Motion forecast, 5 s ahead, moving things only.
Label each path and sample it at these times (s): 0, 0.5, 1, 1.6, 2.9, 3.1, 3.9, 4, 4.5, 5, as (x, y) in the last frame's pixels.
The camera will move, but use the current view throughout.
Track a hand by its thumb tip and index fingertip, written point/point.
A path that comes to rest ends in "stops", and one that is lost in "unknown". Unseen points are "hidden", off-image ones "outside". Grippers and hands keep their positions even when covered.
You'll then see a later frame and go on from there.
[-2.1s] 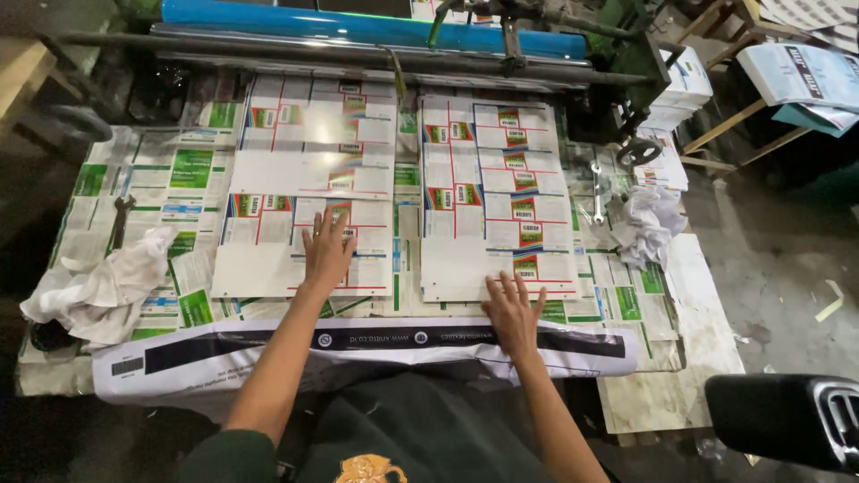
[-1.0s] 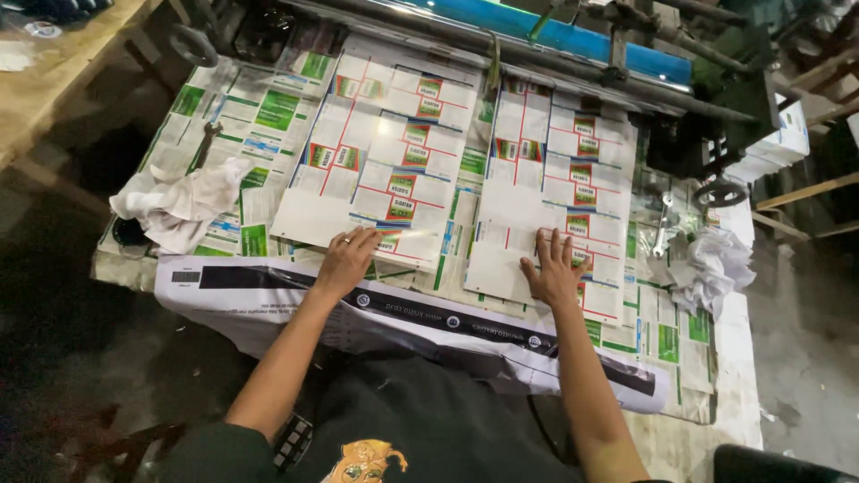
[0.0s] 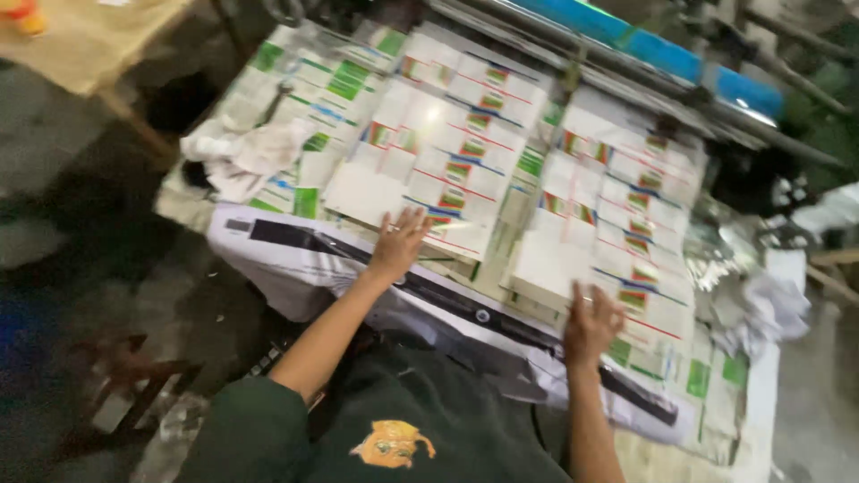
printed label sheet: (432, 164) (455, 127) (470, 104) (488, 78) hidden hidden hidden hidden hidden hidden
printed label sheet: hidden hidden (493, 169) (493, 169) (477, 139) (478, 145) (476, 119) (480, 112) (511, 78) (511, 78)
printed label sheet: hidden hidden hidden hidden hidden hidden (407, 210) (407, 210) (407, 210) (434, 157)
printed label sheet: (607, 241) (616, 220) (619, 215) (623, 202) (639, 148) (639, 148) hidden hidden hidden hidden
printed label sheet: hidden hidden hidden hidden (602, 250) (602, 250) (616, 235) (609, 230) (617, 220) (621, 200)
left hand: (424, 244)/(432, 219) (433, 222)/(440, 200) (451, 186)/(459, 158) (430, 270)/(436, 232) (422, 250)/(433, 228) (424, 245)/(434, 226) (443, 200)/(450, 178) (449, 196)/(454, 169) (428, 260)/(430, 226) (415, 248)/(423, 230)
right hand: (576, 305)/(577, 282) (540, 324)/(563, 300) (539, 323)/(567, 296) (545, 304)/(573, 279) (553, 324)/(567, 284) (560, 325)/(567, 291) (592, 327)/(586, 309) (563, 341)/(562, 321) (543, 330)/(567, 303) (551, 297)/(577, 268)

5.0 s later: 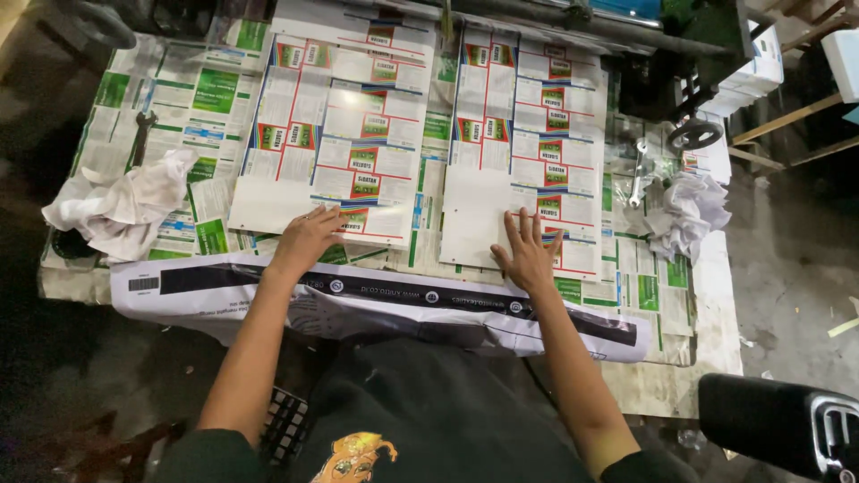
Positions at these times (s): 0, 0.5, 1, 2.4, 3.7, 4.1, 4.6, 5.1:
printed label sheet: (331, 141) (338, 125) (337, 124) (351, 67) hidden hidden hidden hidden
printed label sheet: hidden hidden hidden (329, 182) (334, 125) (334, 131) (341, 120) (345, 102)
printed label sheet: (526, 134) (532, 98) (532, 81) hidden hidden hidden hidden hidden
printed label sheet: hidden (526, 198) (526, 198) (526, 162) (534, 124) (536, 76) (536, 76) hidden
printed label sheet: hidden hidden hidden hidden (534, 227) (534, 227) (534, 227) (538, 166)
left hand: (343, 241)/(345, 219) (338, 204)/(336, 198) (340, 183)/(335, 166) (365, 201)/(361, 175) (332, 211)/(337, 190) (340, 242)/(343, 214) (350, 216)/(350, 190) (354, 196)/(355, 170)
right hand: (493, 247)/(509, 212) (490, 228)/(507, 191) (501, 276)/(504, 236) (498, 289)/(503, 262) (489, 214)/(507, 181) (499, 285)/(505, 244) (530, 264)/(514, 248) (531, 254)/(541, 254)

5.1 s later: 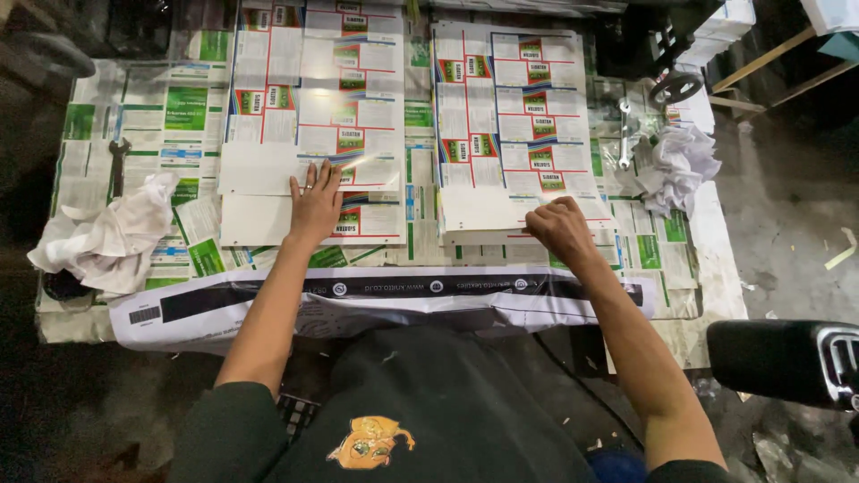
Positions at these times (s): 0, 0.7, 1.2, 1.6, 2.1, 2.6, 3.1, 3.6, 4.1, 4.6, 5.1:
printed label sheet: (314, 97) (314, 38) (314, 38) hidden hidden hidden hidden hidden hidden hidden hidden
printed label sheet: (309, 221) (309, 221) (313, 149) (312, 127) (314, 127) (305, 122) (301, 119) (308, 78) (302, 51) (309, 26) (309, 26)
printed label sheet: (517, 131) (507, 112) (500, 119) (506, 102) (509, 74) (509, 32) (509, 32) hidden hidden hidden hidden
printed label sheet: hidden hidden hidden hidden (525, 179) (525, 179) (512, 127) (521, 113) (504, 110) (503, 98) (512, 120)
left hand: (340, 194)/(336, 167) (362, 207)/(350, 175) (353, 239)/(347, 208) (342, 227)/(342, 223) (346, 237)/(340, 224) (311, 201)/(310, 177) (343, 224)/(345, 202) (342, 193)/(345, 175) (348, 169)/(341, 133) (341, 242)/(340, 211) (336, 240)/(338, 217)
right hand: (526, 227)/(536, 226) (530, 223)/(527, 217) (511, 237)/(506, 228) (490, 227)/(498, 195) (487, 187)/(498, 152) (497, 255)/(499, 209) (516, 234)/(505, 215) (515, 230)/(510, 215) (488, 250)/(499, 218) (486, 227)/(495, 193) (486, 209)/(496, 174)

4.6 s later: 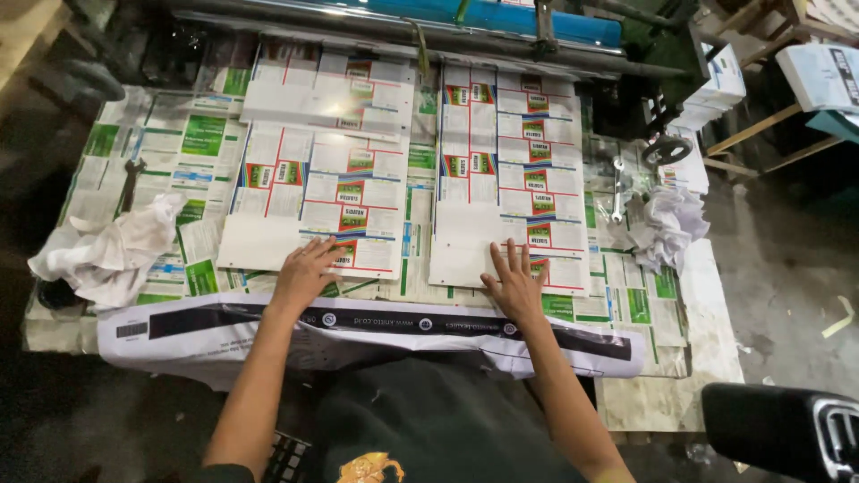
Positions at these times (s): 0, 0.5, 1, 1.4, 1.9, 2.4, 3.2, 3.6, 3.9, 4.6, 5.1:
printed label sheet: (318, 192) (326, 198) (320, 170) (312, 172) (325, 139) (320, 123) (335, 76) (335, 76) hidden hidden hidden
printed label sheet: hidden hidden hidden hidden hidden (309, 239) (314, 190) (316, 172) (313, 172) (321, 170) (320, 168)
printed label sheet: (507, 164) (514, 182) (508, 116) (508, 116) hidden hidden hidden hidden hidden hidden hidden
printed label sheet: hidden hidden (508, 227) (512, 202) (515, 190) (514, 185) (505, 169) (505, 158) (500, 134) (507, 102) hidden
printed label sheet: hidden hidden hidden hidden hidden hidden hidden hidden (504, 246) (512, 202) (507, 183)
left hand: (340, 278)/(342, 248) (335, 276)/(340, 254) (335, 273)/(339, 247) (334, 268)/(339, 243) (347, 239)/(349, 216) (351, 215)/(351, 184) (340, 275)/(343, 252) (335, 271)/(340, 247) (338, 266)/(342, 246) (349, 273)/(353, 247) (351, 273)/(352, 248)
right hand: (482, 275)/(493, 243) (484, 257)/(496, 225) (486, 296)/(487, 259) (506, 268)/(505, 257) (499, 295)/(496, 277) (518, 280)/(516, 259) (473, 274)/(487, 242) (468, 253)/(483, 220) (461, 248)/(478, 212) (483, 268)/(483, 250) (473, 286)/(477, 261)

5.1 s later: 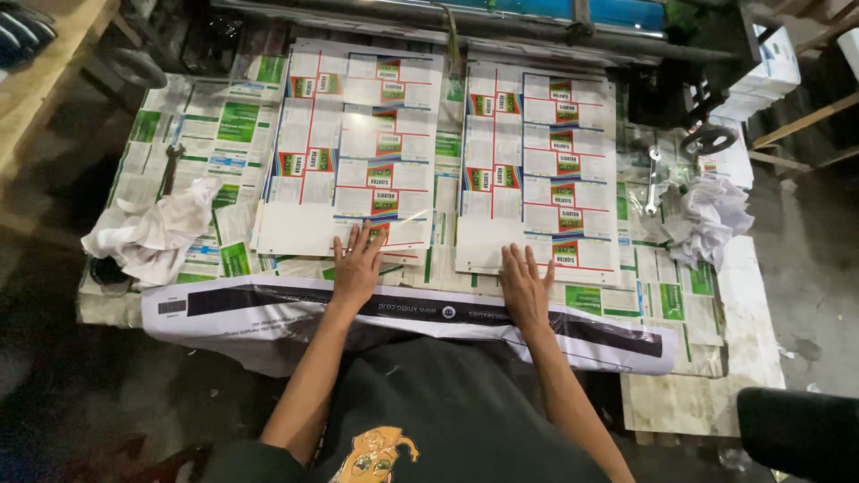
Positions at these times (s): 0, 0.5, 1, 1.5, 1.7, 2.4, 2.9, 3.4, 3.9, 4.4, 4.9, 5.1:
printed label sheet: (354, 150) (365, 123) (368, 103) (358, 78) (358, 78) hidden hidden hidden hidden hidden hidden hidden
printed label sheet: hidden hidden (335, 202) (335, 202) (339, 185) (348, 155) (341, 162) (333, 159) (342, 134) (347, 119) (360, 82) (360, 82)
printed label sheet: (540, 168) (544, 170) (536, 166) (518, 174) (525, 166) (529, 102) (529, 102) hidden hidden hidden hidden hidden
printed label sheet: hidden hidden hidden hidden hidden (536, 217) (533, 186) (527, 179) (523, 179) (518, 174) (524, 172) (526, 171)
left hand: (380, 257)/(382, 232) (384, 219)/(388, 198) (391, 210)/(387, 176) (371, 278)/(369, 244) (365, 265)/(370, 240) (359, 247)/(360, 220) (367, 260)/(367, 239) (373, 264)/(370, 239) (377, 235)/(375, 210) (377, 205)/(374, 181) (378, 254)/(372, 233) (375, 280)/(370, 249)
right hand: (500, 273)/(505, 247) (485, 287)/(506, 254) (482, 275)/(505, 241) (477, 251)/(498, 217) (481, 238)/(502, 204) (495, 289)/(491, 258) (497, 263)/(512, 265) (496, 287)/(496, 265) (483, 297)/(496, 264) (481, 297)/(498, 263) (476, 289)/(495, 255) (472, 283)/(492, 249)

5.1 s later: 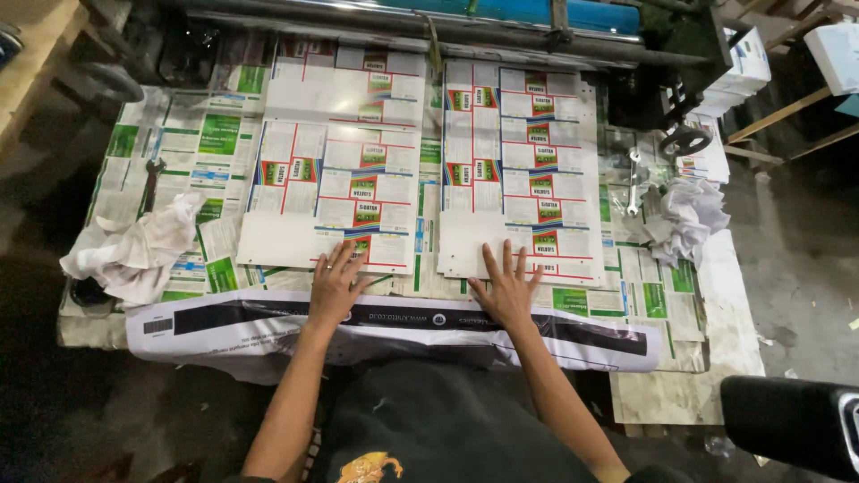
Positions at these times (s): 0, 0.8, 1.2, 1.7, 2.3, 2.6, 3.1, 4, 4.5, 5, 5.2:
printed label sheet: (331, 190) (338, 181) (337, 189) (335, 180) (333, 158) (340, 140) (340, 121) (349, 73) hidden hidden hidden
printed label sheet: hidden hidden hidden hidden hidden hidden (329, 238) (334, 181) (333, 166) (326, 159) (337, 169)
printed label sheet: (518, 168) (525, 172) (521, 183) (513, 108) (513, 108) hidden hidden hidden hidden hidden hidden
printed label sheet: hidden hidden hidden (519, 219) (523, 188) (527, 179) (529, 173) (516, 173) (510, 164) (510, 119) (510, 119)
left hand: (371, 282)/(364, 252) (357, 267)/(361, 250) (360, 251)/(365, 237) (359, 280)/(364, 256) (365, 254)/(370, 233) (369, 241)/(373, 221) (374, 213)/(375, 183) (356, 268)/(357, 247) (349, 268)/(352, 245) (346, 254)/(352, 233) (357, 284)/(362, 260)
right hand: (468, 280)/(486, 245) (466, 264)/(484, 229) (469, 245)/(487, 210) (487, 286)/(486, 249) (495, 280)/(499, 277) (496, 279)/(501, 276) (508, 258)/(506, 247) (475, 288)/(486, 253) (465, 260)/(477, 225) (472, 281)/(479, 233) (481, 290)/(481, 250)

